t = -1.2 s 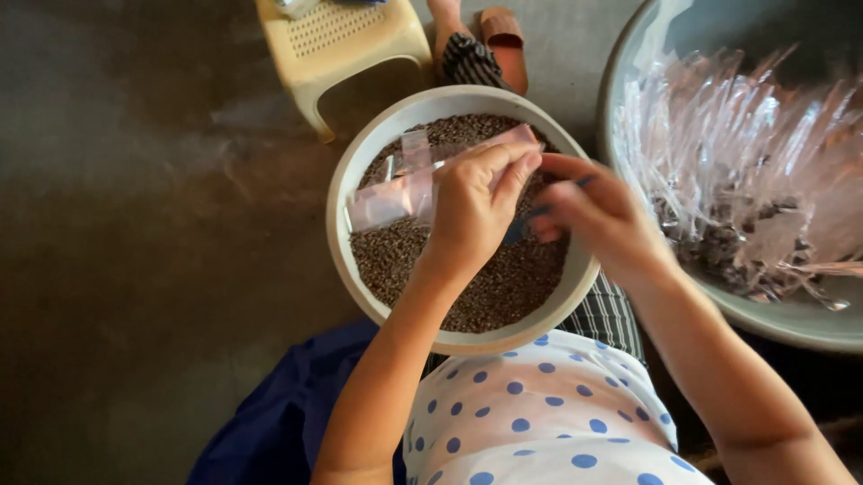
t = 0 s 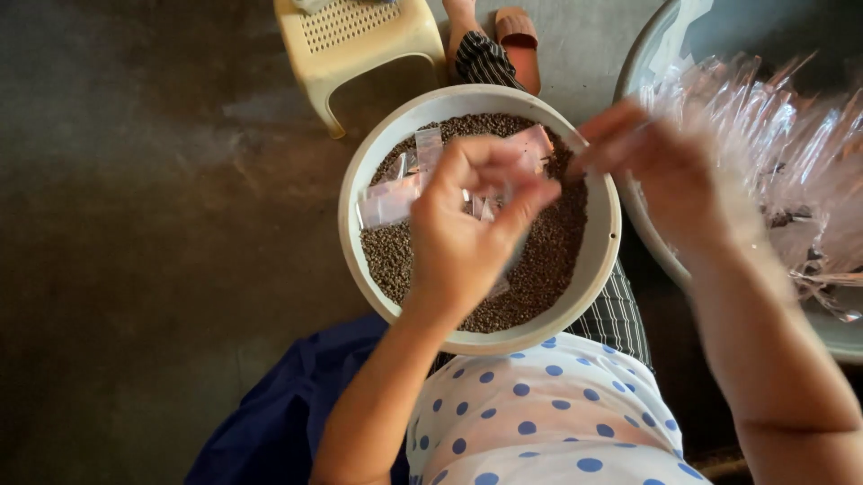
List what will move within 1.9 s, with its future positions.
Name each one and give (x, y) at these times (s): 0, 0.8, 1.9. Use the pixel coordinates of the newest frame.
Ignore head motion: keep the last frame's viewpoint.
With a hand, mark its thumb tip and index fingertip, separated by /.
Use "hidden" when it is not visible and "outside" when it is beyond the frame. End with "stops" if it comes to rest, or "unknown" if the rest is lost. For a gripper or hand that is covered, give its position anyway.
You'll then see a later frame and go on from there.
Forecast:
small blue scoop: hidden (553, 273) (579, 194)
small clear plastic bag: hidden (494, 209) (526, 196)
left hand: (556, 195)/(520, 161) (492, 166)/(489, 136) (540, 213)/(536, 214)
right hand: (625, 134)/(598, 150) (563, 269)/(509, 264) (546, 190)/(545, 170)

